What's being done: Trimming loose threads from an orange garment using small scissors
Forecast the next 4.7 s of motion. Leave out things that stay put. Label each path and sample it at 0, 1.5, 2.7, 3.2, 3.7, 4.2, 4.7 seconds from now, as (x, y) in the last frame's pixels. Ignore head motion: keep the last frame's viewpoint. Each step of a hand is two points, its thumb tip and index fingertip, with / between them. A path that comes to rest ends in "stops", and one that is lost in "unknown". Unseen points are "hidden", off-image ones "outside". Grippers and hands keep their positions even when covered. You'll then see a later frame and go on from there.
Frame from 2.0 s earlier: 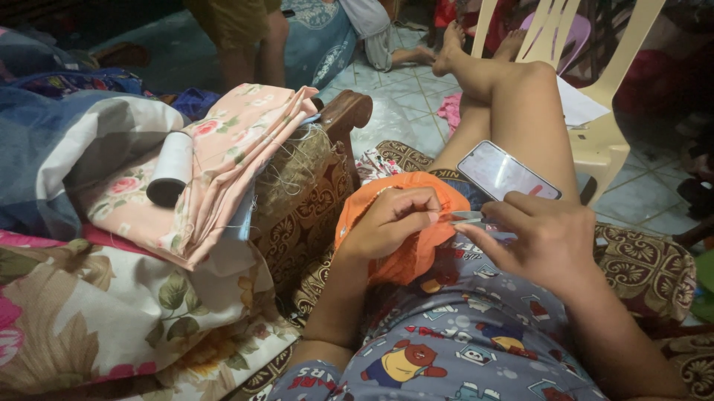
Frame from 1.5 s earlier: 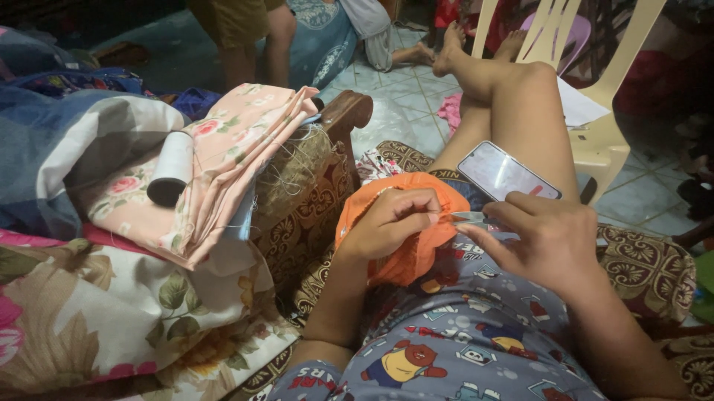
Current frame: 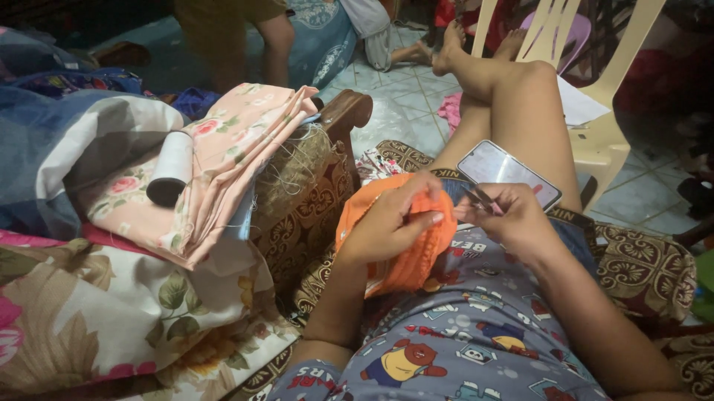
small thread scissors: (483, 200) (475, 220) (488, 213) (483, 217) (475, 221) stops
left hand: (439, 215)/(438, 197) (429, 207)/(422, 205) (428, 203)/(428, 196) (438, 208)/(435, 210) (436, 212)/(434, 216) (438, 218)/(436, 222) (436, 209)/(432, 217)
right hand: (455, 214)/(457, 211) (455, 215)/(444, 214) (465, 212)/(457, 212) (465, 225)/(478, 219) (460, 227)/(492, 226) (454, 225)/(501, 235) (457, 220)/(491, 229)

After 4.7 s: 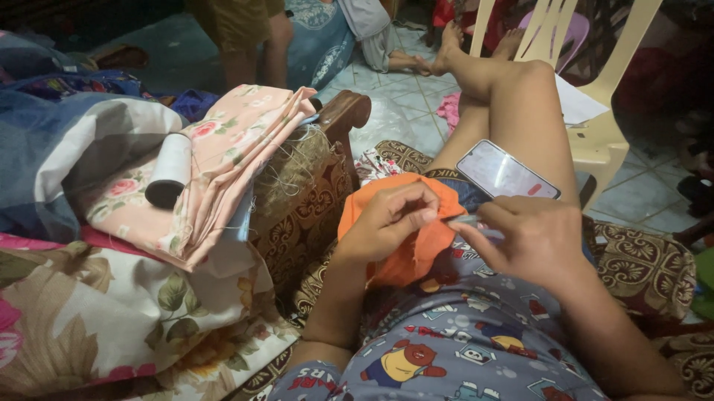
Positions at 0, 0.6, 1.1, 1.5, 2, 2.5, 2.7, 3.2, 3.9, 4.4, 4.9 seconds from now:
small thread scissors: (471, 219) (471, 215) (467, 214) (471, 211) (473, 210) (469, 209) (470, 209) (478, 207) (473, 207) (493, 206) (497, 196)
left hand: (434, 210)/(430, 218) (431, 207)/(428, 215) (434, 208)/(433, 215) (433, 201)/(431, 209) (429, 202)/(425, 212) (436, 207)/(434, 216) (437, 205)/(437, 213) (424, 198)/(426, 206) (433, 206)/(431, 217) (437, 213)/(436, 218) (435, 219)/(437, 190)
right hand: (456, 221)/(490, 230) (462, 222)/(496, 229) (453, 215)/(491, 226) (453, 216)/(486, 220) (458, 215)/(490, 221) (453, 210)/(491, 227) (455, 211)/(491, 222) (465, 210)/(496, 221) (457, 208)/(496, 225) (464, 213)/(467, 211) (456, 205)/(464, 205)

